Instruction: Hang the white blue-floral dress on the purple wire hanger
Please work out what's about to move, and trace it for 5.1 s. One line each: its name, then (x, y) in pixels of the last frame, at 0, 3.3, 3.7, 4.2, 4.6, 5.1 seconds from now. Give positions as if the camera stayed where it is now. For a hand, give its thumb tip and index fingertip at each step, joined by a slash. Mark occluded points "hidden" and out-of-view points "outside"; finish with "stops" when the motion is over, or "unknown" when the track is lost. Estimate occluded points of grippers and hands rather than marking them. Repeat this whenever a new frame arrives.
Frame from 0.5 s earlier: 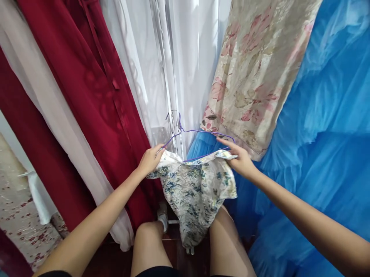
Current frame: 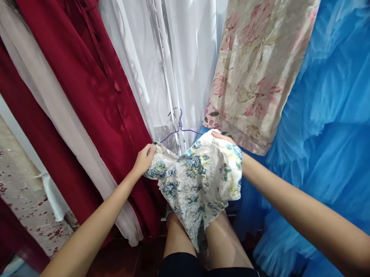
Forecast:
white blue-floral dress: (194, 185) (180, 186) (181, 185) (191, 185) (187, 184) (189, 180)
purple wire hanger: (182, 137) (175, 143) stops
left hand: (154, 147)/(155, 148) (178, 210)/(169, 201) (195, 212)/(193, 210) (184, 178)/(185, 180) (180, 146)/(181, 148) (177, 133)/(177, 135)
right hand: (210, 135)/(208, 146) (194, 209)/(201, 220) (196, 215)/(202, 223) (199, 213)/(205, 221) (205, 216)/(212, 224) (208, 219)/(214, 228)

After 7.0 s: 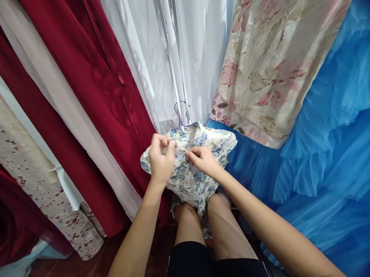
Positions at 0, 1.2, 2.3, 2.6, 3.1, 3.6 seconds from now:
white blue-floral dress: (190, 171) (197, 176) (215, 227) (189, 195) (183, 179) (183, 176)
purple wire hanger: (182, 126) (182, 126) (182, 126) (182, 126) (182, 126) (194, 134)
left hand: (173, 140)/(166, 144) (168, 168)/(167, 171) unknown
right hand: (186, 153)/(190, 163) (200, 178)/(199, 188) (236, 201)/(245, 204) (216, 158)/(205, 149) (210, 156)/(202, 154) (209, 160)/(201, 160)

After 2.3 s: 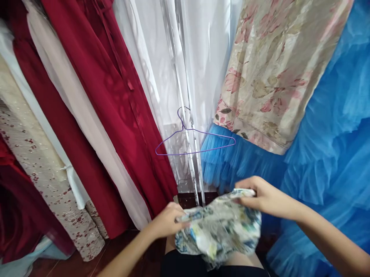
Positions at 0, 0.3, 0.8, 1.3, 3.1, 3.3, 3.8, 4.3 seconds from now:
white blue-floral dress: (217, 229) (191, 197) (186, 181) (186, 178) (201, 180) (198, 185) (191, 177) (160, 213)
purple wire hanger: (192, 138) (192, 138) (192, 138) (192, 139) (186, 130) (186, 132) (159, 140) (159, 180)
right hand: (239, 204)/(248, 207) (219, 161)/(208, 152) (213, 159)/(205, 157) (212, 163)/(204, 163) unknown

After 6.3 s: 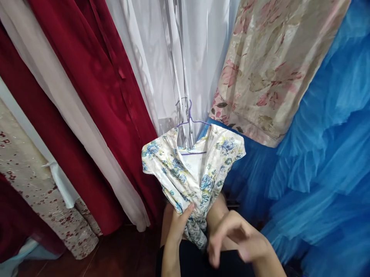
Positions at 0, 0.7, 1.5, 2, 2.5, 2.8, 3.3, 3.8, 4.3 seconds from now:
white blue-floral dress: (192, 177) (194, 178) (199, 171) (200, 168) (203, 164) (210, 170) (205, 170) (202, 174) (199, 156)
left hand: (195, 203)/(190, 192) (183, 201)/(176, 196) (210, 204)/(215, 200) (207, 193)/(211, 191) (227, 193)/(233, 192) (205, 152)/(206, 152) (201, 133)/(201, 132) (196, 140)/(202, 135) (147, 131)/(142, 130)

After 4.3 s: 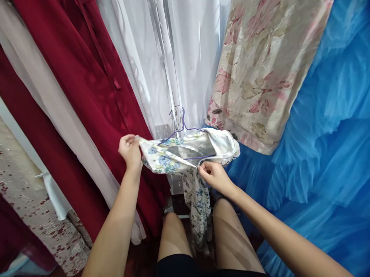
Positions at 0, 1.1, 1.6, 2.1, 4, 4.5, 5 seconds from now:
white blue-floral dress: (192, 165) (216, 234) (201, 229) (182, 183) (198, 208) (186, 196) (181, 191)
purple wire hanger: (186, 138) (186, 138) (186, 138) (186, 138) (166, 151) (172, 144) (176, 140)
left hand: (140, 140)/(136, 139) (217, 217)/(215, 195) (165, 216)/(160, 216) (156, 154)/(158, 152) unknown
right hand: (198, 168)/(203, 176) (205, 225)/(198, 221) (225, 195)/(219, 192) (215, 159)/(204, 153) (239, 251)/(213, 204) outside/(202, 235) (211, 212)/(209, 213)

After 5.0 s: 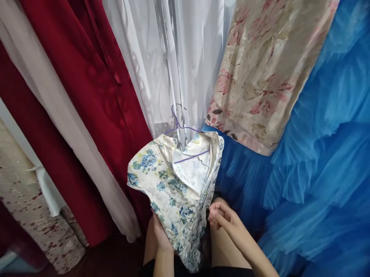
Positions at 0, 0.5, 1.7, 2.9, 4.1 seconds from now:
white blue-floral dress: (179, 189) (179, 181) (178, 177) (179, 178) (209, 227)
left hand: (158, 202)/(168, 196) (175, 202)/(170, 195) (191, 215)/(189, 221) (149, 132)/(150, 132) (201, 208)/(202, 206)
right hand: (209, 210)/(206, 211) (190, 204)/(192, 212) (182, 145)/(185, 150) (179, 162)/(184, 166) unknown

